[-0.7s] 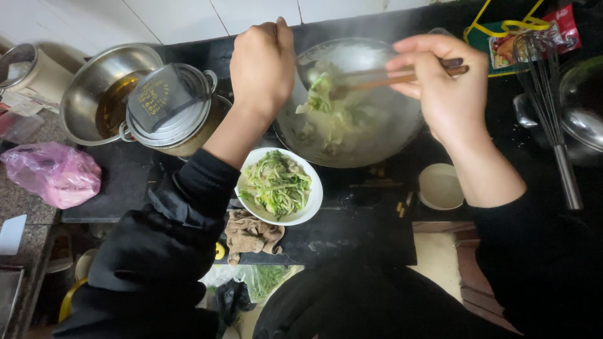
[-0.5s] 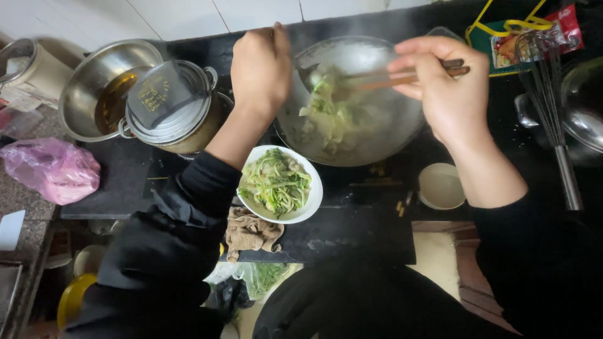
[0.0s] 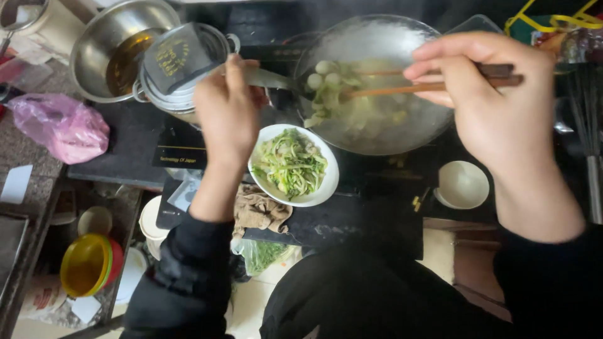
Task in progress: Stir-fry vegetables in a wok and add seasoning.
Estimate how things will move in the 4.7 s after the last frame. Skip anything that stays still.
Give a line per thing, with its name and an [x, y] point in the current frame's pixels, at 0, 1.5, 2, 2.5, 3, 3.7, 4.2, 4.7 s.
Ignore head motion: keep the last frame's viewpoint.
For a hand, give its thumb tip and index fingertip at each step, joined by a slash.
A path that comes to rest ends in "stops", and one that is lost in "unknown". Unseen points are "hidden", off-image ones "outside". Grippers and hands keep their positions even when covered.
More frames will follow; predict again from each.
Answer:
metal ladle: [281, 82] [244, 151] [311, 81] [308, 79] [302, 76] [322, 98] [318, 67] [312, 77]
pair of wooden chopsticks: [429, 81] [478, 101] [450, 99] [453, 78] [431, 96] [429, 105] [443, 72] [433, 83]
portion of greens with quail eggs: [330, 89] [297, 169] stops
portion of stir-fried greens: [377, 115] [377, 115] [377, 115] [390, 111] [382, 108] [378, 110] [378, 62] [373, 82]
left hand: [231, 57]/[262, 71] [224, 167]/[228, 155] [294, 87]/[296, 78] [298, 72]/[293, 75] [292, 61]/[286, 68] [307, 76]/[309, 99] [275, 38]/[287, 74] [275, 47]/[288, 82]
right hand: [446, 58]/[417, 56] [501, 79]/[492, 71] [455, 93]/[446, 84] [446, 69]/[437, 59] [430, 88]/[417, 82] [433, 90]/[414, 75] [449, 48]/[427, 37] [441, 60]/[420, 55]

